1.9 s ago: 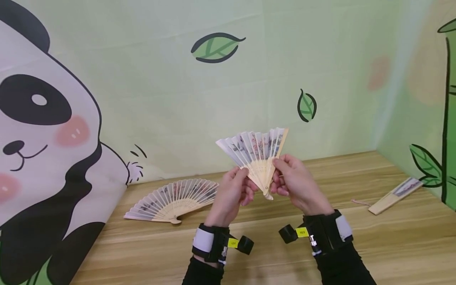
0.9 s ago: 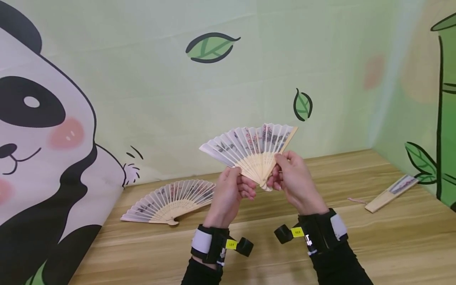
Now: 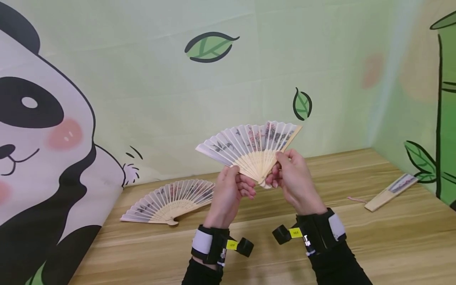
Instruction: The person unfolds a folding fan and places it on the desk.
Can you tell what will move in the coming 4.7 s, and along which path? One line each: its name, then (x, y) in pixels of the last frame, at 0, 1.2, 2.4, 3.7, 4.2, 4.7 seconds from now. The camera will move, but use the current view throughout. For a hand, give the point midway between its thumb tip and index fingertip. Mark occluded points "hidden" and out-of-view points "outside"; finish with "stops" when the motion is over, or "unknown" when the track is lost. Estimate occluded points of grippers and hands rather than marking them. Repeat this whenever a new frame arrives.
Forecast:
left hand: (238, 167) (237, 165) (230, 164) stops

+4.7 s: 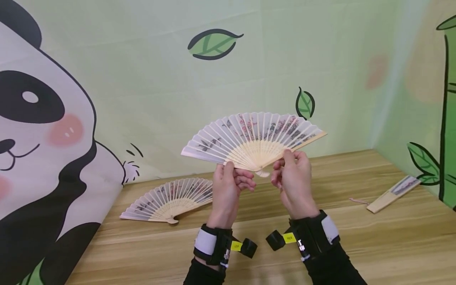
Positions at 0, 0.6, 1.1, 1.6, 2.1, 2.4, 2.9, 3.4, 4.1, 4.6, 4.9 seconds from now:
white folding fan with dark floral print: (255, 140) (252, 137) (257, 134) (263, 144) (276, 151) (281, 157) (285, 171) (287, 181) (288, 186) stops
left hand: (233, 160) (231, 160) (233, 160) (234, 162) (221, 165) (221, 171) (227, 182) (233, 189) (235, 194) (234, 192) (237, 187)
right hand: (279, 150) (280, 150) (284, 151) (287, 154) (297, 156) (302, 160) (302, 171) (304, 178) (307, 186) (312, 184) (323, 182)

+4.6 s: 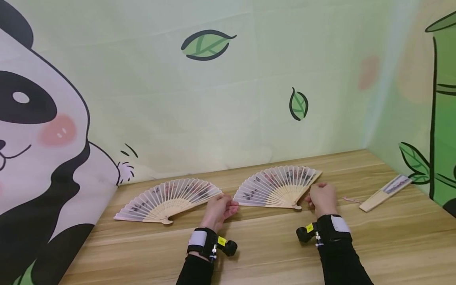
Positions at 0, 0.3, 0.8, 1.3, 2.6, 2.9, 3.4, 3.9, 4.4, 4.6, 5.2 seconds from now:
white folding fan with red blossoms and string: (386, 193) (386, 193) (386, 193) (387, 193) (363, 175) (322, 150) (274, 149) (245, 157) (239, 162) stops
left hand: (229, 192) (232, 187) (245, 182) (256, 180) (266, 185) (267, 181) (260, 172) (238, 163) (235, 164) stops
right hand: (306, 183) (317, 181) (345, 190) (358, 199) (342, 185) (306, 163) (264, 165) (239, 175) (238, 169) stops

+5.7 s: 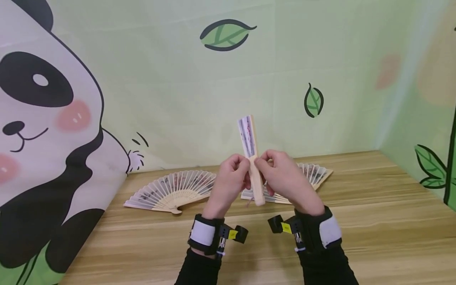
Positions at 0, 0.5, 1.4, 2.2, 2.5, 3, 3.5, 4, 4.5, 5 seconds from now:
white folding fan with red blossoms and string: (252, 158) (254, 159) (254, 157) (253, 153) (253, 151) (256, 147) (255, 145) stops
left hand: (246, 162) (248, 162) (249, 162) (247, 160) (246, 159) (246, 157) (242, 155) (241, 154) stops
right hand: (251, 162) (255, 161) (256, 161) (257, 159) (257, 157) (261, 154) (262, 152) (263, 150) (263, 149) (263, 147)

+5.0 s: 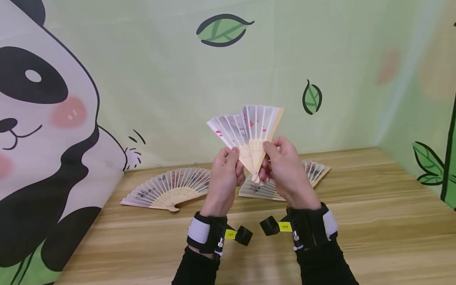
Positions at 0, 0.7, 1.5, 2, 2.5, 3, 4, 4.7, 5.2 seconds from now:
white folding fan with red blossoms and string: (251, 139) (251, 139) (251, 138) (251, 137) (251, 135) (251, 133) (250, 131) stops
left hand: (235, 151) (232, 151) (231, 150) (230, 149) (229, 149) (227, 149) (221, 148) stops
right hand: (260, 144) (261, 142) (263, 141) (264, 140) (268, 140) stops

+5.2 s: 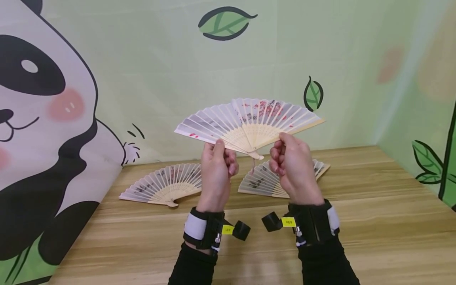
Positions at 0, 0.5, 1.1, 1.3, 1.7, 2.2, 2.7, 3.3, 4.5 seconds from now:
left hand: (221, 142) (220, 142) (219, 140) (219, 140) (219, 140) (218, 140) (216, 141) (216, 142) (216, 154)
right hand: (272, 138) (273, 138) (273, 137) (273, 138) (273, 137) (273, 136) (273, 137) (273, 137) (269, 152)

